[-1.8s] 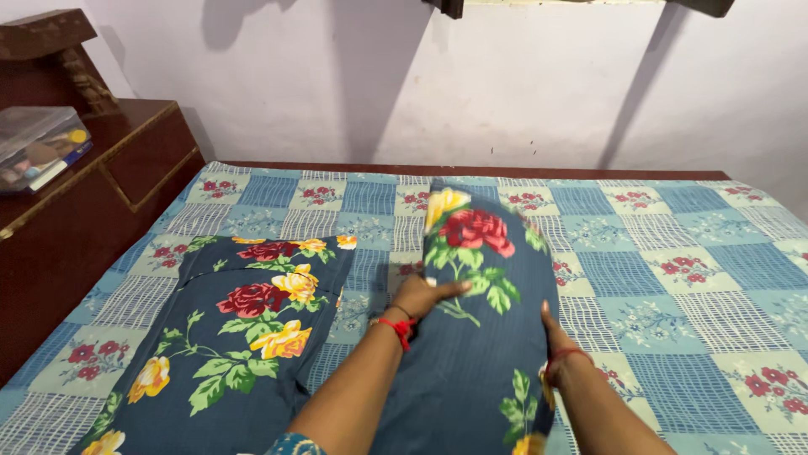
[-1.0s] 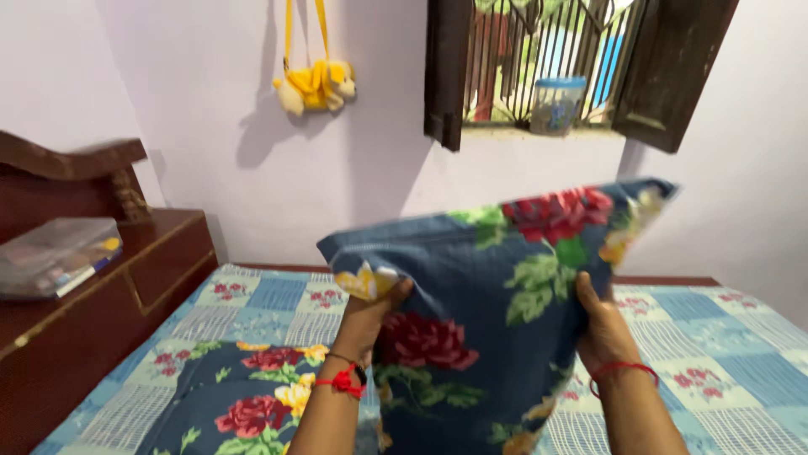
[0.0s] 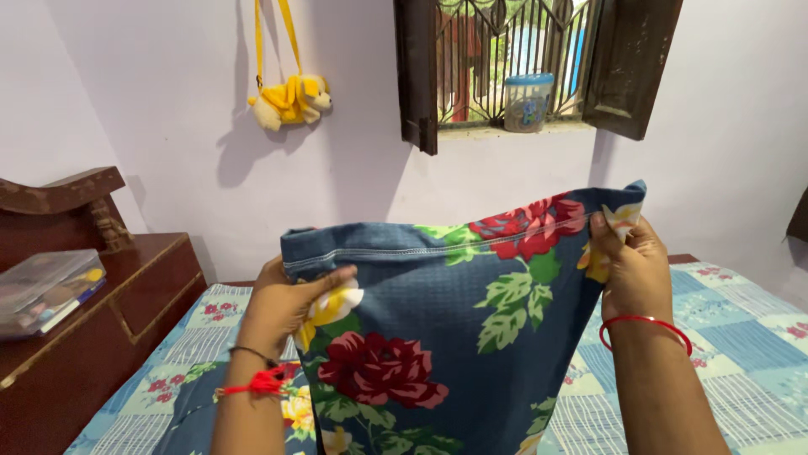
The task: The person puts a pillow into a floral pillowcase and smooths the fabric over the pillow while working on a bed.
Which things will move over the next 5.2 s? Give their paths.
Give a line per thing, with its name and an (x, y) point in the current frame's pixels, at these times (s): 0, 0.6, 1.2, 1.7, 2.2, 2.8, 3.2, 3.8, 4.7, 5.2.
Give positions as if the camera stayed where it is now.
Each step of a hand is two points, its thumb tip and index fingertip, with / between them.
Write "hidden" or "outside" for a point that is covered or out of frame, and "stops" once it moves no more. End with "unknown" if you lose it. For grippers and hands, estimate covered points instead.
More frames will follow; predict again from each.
pillow in navy floral pillowcase: (442, 344) (430, 333) (433, 333) (418, 356) (395, 363) (397, 363) (403, 376) (403, 356) (414, 357) (425, 359)
left hand: (349, 273)/(336, 261) (299, 258)/(289, 251) (347, 245)/(285, 212) (447, 289)/(403, 256) (354, 233)/(348, 250) (365, 227)/(358, 241) (399, 246)/(378, 253) (345, 242)/(337, 252) (380, 237)/(373, 243) (301, 275)/(325, 283)
right hand: (594, 216)/(598, 222) (544, 251)/(560, 247) (578, 237)/(575, 232) (534, 220)/(517, 240) (473, 279)/(448, 289) (426, 279)/(423, 279) (434, 281)/(433, 281) (490, 249)/(492, 255) (477, 256)/(470, 256) (535, 238)/(531, 254)

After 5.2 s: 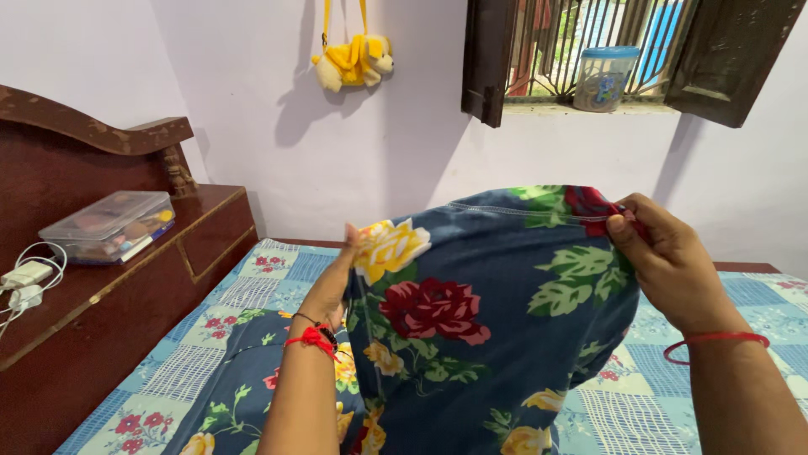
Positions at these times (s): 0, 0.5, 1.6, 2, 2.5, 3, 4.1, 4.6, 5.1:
pillow in navy floral pillowcase: (473, 329) (480, 337) (485, 323) (491, 296) (503, 233) (528, 226) (510, 221) (494, 415) outside
left hand: (355, 232)/(376, 244) (373, 222)/(381, 224) (305, 201)/(316, 215) (318, 171)/(334, 183) (326, 55)/(334, 86) (336, 58)/(345, 84) (344, 85)/(351, 100) (386, 421)/(367, 424) outside
right hand: (613, 216)/(604, 233) (601, 277)/(600, 235) (688, 239)/(702, 245) (743, 181)/(747, 178) (770, 72)/(795, 64) (807, 55)/(807, 66) (786, 76)/(786, 73) outside outside

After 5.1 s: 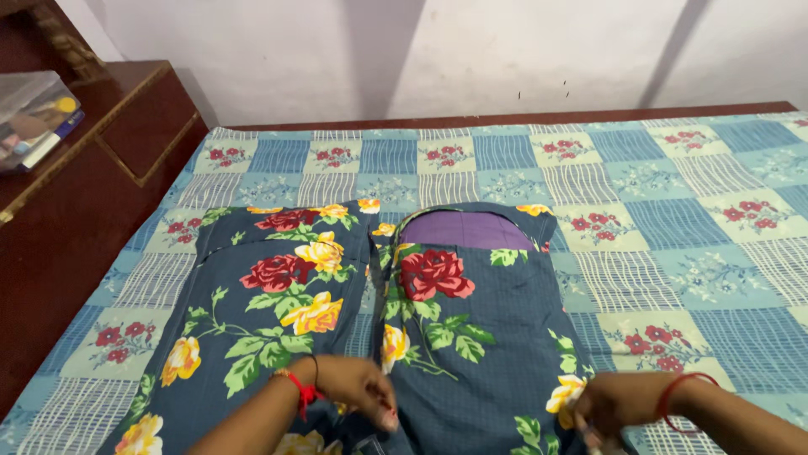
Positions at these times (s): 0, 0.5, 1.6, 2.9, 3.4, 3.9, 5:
pillow in navy floral pillowcase: (477, 341) (477, 348) (476, 363) (478, 350) (469, 362) (473, 377) (474, 366)
left hand: (385, 418)/(380, 414) (442, 380)/(403, 327) (472, 311)/(458, 275) (456, 270)/(452, 264) (430, 295)/(422, 275) (472, 438)/(452, 389) (484, 388)/(481, 377)
right hand: (594, 438)/(593, 437) (527, 345)/(551, 323) (493, 305)/(505, 301) (523, 279)/(523, 274) (517, 301)/(526, 274) (526, 419)/(533, 411) outside

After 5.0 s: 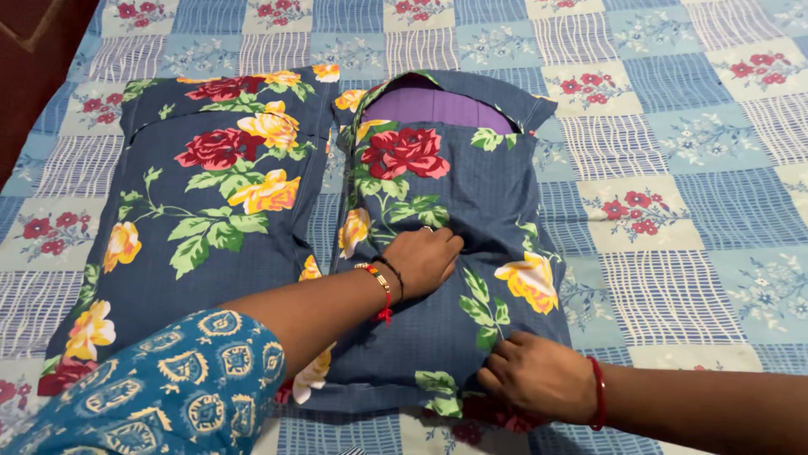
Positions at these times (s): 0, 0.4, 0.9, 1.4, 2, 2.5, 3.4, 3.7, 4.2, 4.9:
pillow in navy floral pillowcase: (444, 240) (451, 242) (451, 249) (453, 250) (453, 257) (450, 298) (446, 288) (444, 285) (446, 284) (445, 273)
left hand: (454, 261)/(452, 251) (458, 261)/(451, 253) (424, 242)/(408, 210) (374, 190)/(369, 185) (398, 237)/(379, 213) (385, 245)/(362, 230) (399, 184)/(405, 169) (412, 185)/(413, 164) (412, 194)/(413, 169) (418, 162)/(412, 131)
right hand: (499, 397)/(502, 380) (528, 433)/(525, 405) (514, 310)/(528, 293) (533, 236)/(544, 236) (506, 240)/(515, 229) (525, 233)/(542, 252) (490, 194)/(501, 177) (494, 177)/(511, 152) (491, 168)/(499, 155) (501, 172)/(503, 178)

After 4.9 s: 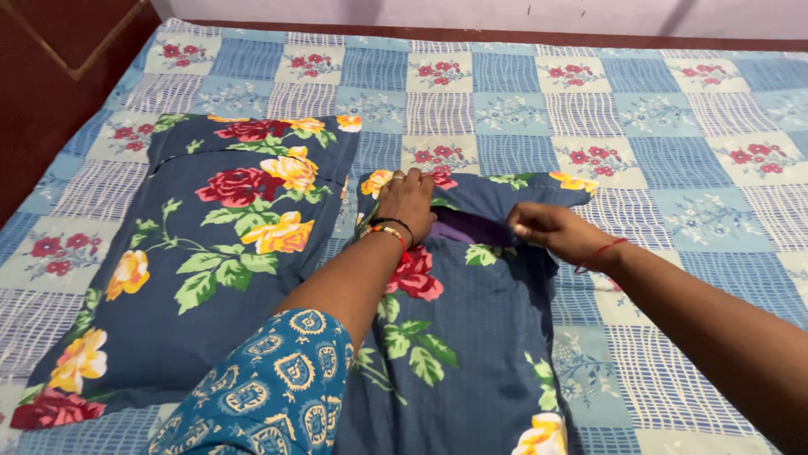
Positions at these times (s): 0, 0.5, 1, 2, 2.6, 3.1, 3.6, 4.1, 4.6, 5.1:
pillow in navy floral pillowcase: (454, 329) (451, 328) (452, 331) (447, 323) (448, 318) (464, 320) (463, 323) (471, 303) (478, 305) (467, 330)
left hand: (433, 214)/(431, 185) (410, 236)/(412, 229) (455, 274)/(449, 237) (419, 230)/(406, 204) (353, 249)/(341, 256) (340, 246)/(326, 251) (358, 223)/(359, 247) (336, 201)/(321, 203) (400, 248)/(384, 229) (359, 344)/(342, 344)
right hand: (516, 233)/(517, 238) (518, 250)/(519, 249) (517, 289)/(511, 264) (538, 231)/(541, 230) (544, 255)/(536, 262) (593, 254)/(606, 255) (569, 224)/(576, 247) (613, 182)/(621, 189) (529, 277)/(543, 236) (555, 363)/(564, 368)

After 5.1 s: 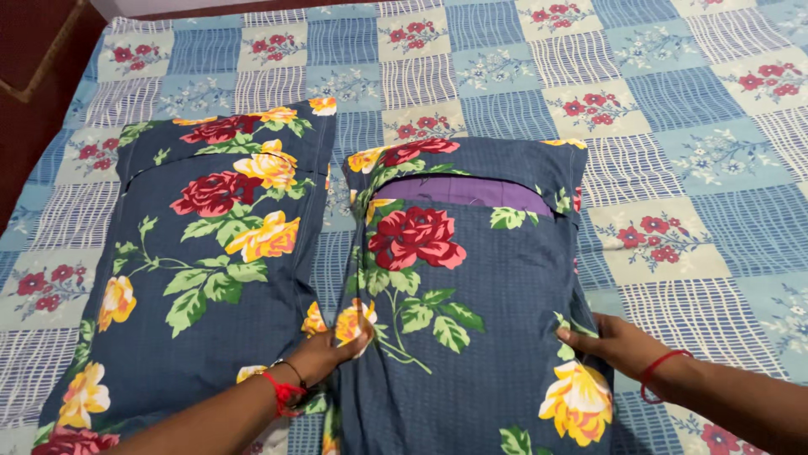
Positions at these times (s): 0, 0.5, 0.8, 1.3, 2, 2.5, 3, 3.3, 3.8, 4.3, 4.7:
pillow in navy floral pillowcase: (470, 310) (476, 323) (473, 289) (460, 221) (462, 229) (450, 211) stops
pillow in navy floral pillowcase: (205, 265) (205, 265) (205, 265) (205, 265) (205, 265) (205, 265) (205, 265) (205, 265) (205, 265) (201, 277) (178, 282)
left hand: (363, 335)/(348, 334) (399, 341)/(398, 311) (404, 297)/(402, 250) (389, 273)/(361, 269) (338, 337)/(344, 326) (311, 294)/(308, 281) (233, 263)/(230, 262) (198, 278)/(178, 271) (174, 288)/(137, 293) (168, 273)/(149, 307) (151, 254)/(117, 267)
right hand: (564, 330)/(574, 332) (547, 301)/(560, 286) (539, 249)/(550, 215) (552, 255)/(563, 251) (618, 319)/(622, 311) (569, 251)/(588, 230) (462, 249)/(470, 204) (422, 242)/(427, 201) (320, 286)/(338, 260) (279, 294)/(325, 271) (265, 290)/(294, 240)

